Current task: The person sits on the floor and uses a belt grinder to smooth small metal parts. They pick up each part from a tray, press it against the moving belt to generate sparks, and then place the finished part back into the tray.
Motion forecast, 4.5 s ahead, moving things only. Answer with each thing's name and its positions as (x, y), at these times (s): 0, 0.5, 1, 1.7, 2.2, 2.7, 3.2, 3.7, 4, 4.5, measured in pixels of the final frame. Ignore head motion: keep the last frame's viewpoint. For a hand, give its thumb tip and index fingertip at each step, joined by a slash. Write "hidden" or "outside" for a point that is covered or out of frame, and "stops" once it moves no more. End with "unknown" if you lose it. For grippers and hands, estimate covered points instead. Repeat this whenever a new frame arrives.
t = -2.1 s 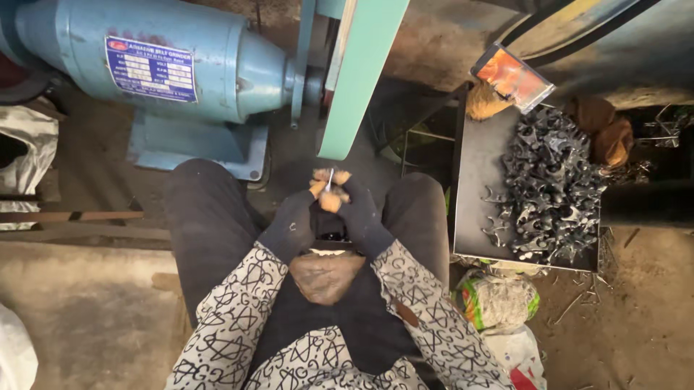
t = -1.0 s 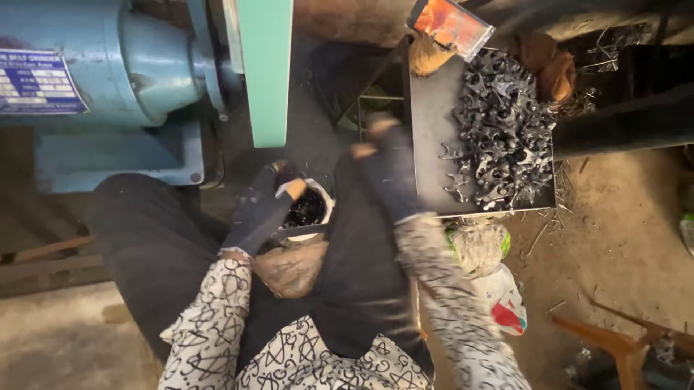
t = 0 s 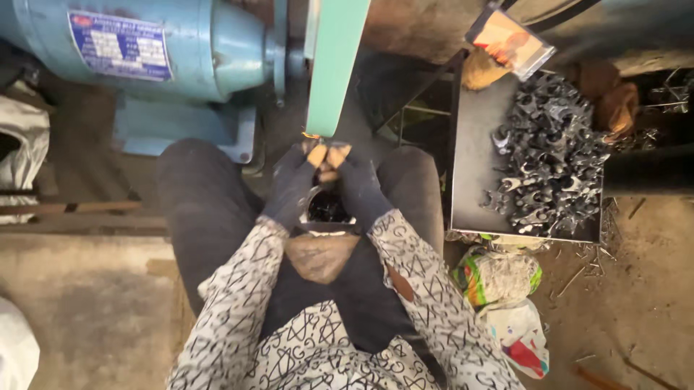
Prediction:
small forked metal part: (324, 149) (333, 136) (304, 140) (325, 169) (327, 143) (321, 139) (314, 150) (321, 144) (319, 160) (315, 140)
left hand: (321, 153)/(324, 151) (337, 144)/(334, 154) (298, 139)/(301, 135) (318, 156)/(316, 151) (332, 144)/(337, 149) (317, 141)/(321, 142) (312, 158)/(305, 156) (311, 146)/(320, 145) (310, 153)/(328, 160) (306, 142)/(325, 141)
right hand: (329, 151)/(323, 155) (341, 127)/(339, 115) (307, 146)/(303, 141) (327, 170)/(326, 174) (334, 153)/(327, 149) (325, 145)/(319, 145) (319, 170)/(312, 151) (314, 163)/(311, 145) (310, 182)/(313, 152) (317, 145)/(316, 143)

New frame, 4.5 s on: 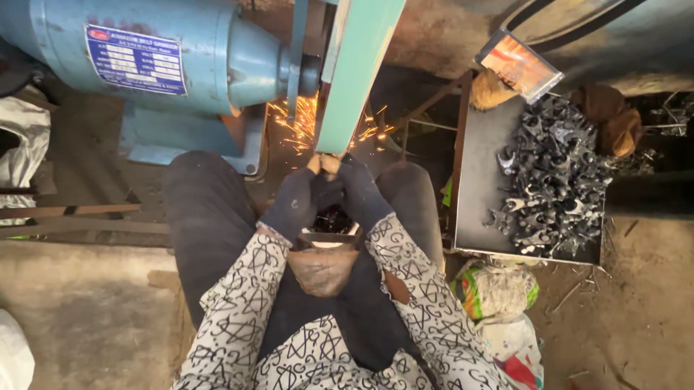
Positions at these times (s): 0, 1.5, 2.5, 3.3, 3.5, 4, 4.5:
small forked metal part: hidden (351, 183) (344, 164) (326, 164) (331, 185) (340, 164) (335, 160)
left hand: (316, 159)/(335, 158) (343, 179)/(344, 175) (331, 168)/(330, 164) (315, 163)/(321, 166) (326, 172)/(324, 170) (343, 162)/(345, 170) (331, 162)/(333, 165)
right hand: (327, 163)/(326, 161) (363, 182)/(370, 173) (345, 167)/(343, 162) (329, 175)/(328, 167) (332, 187)/(330, 187) (342, 167)/(336, 166) (335, 162)/(328, 163)

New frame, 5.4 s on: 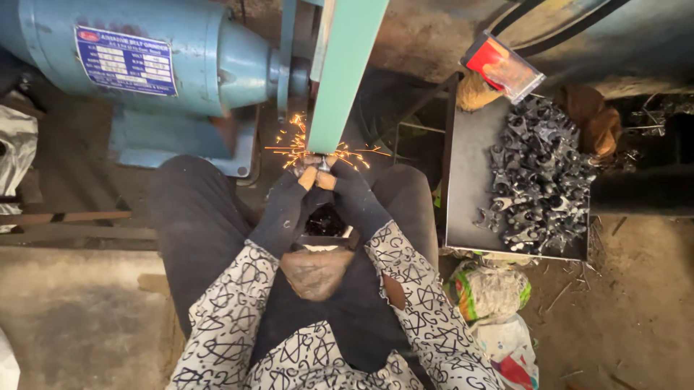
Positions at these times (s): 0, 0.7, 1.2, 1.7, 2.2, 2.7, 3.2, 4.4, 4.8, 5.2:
left hand: (309, 167)/(321, 162) (306, 174)/(327, 174) (301, 156)/(320, 159) (324, 173)/(321, 171) (302, 187)/(344, 193) (295, 253)/(349, 207) (236, 186)/(287, 161) (243, 150)/(262, 151) (253, 151)/(269, 155) (255, 147)/(269, 149)
right hand: (317, 174)/(306, 157) (317, 181)/(306, 167) (312, 165)/(310, 159) (336, 175)/(339, 168) (314, 303)/(321, 249) (341, 379)/(337, 296) (329, 298)/(333, 241) (312, 197)/(317, 175) (316, 200)/(318, 173) (317, 190)/(321, 166)

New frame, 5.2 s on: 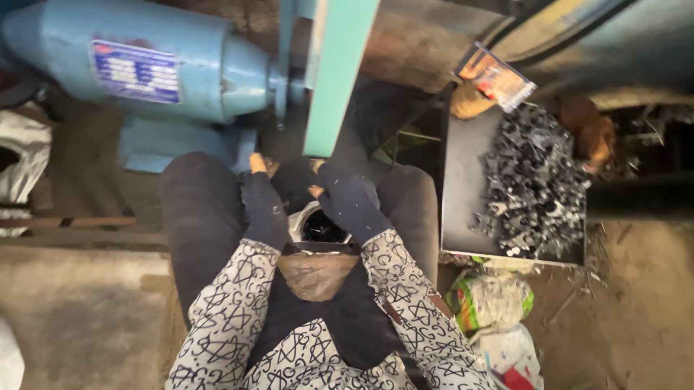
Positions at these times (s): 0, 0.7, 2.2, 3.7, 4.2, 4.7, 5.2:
small forked metal part: (485, 224) (470, 220) (312, 185) (337, 162) (311, 165) (320, 188) (329, 169)
left hand: (255, 151)/(269, 154) (366, 226)/(378, 216) (313, 184)/(316, 179) (329, 170)/(330, 172) (296, 159)/(297, 157) (303, 174)/(307, 177) (329, 160)/(336, 163)
right hand: (313, 192)/(317, 169) (474, 222)/(486, 203) (320, 195)/(323, 194) (339, 154)/(338, 142) (302, 168)/(297, 162) (317, 192)/(323, 178) (331, 170)/(324, 168)

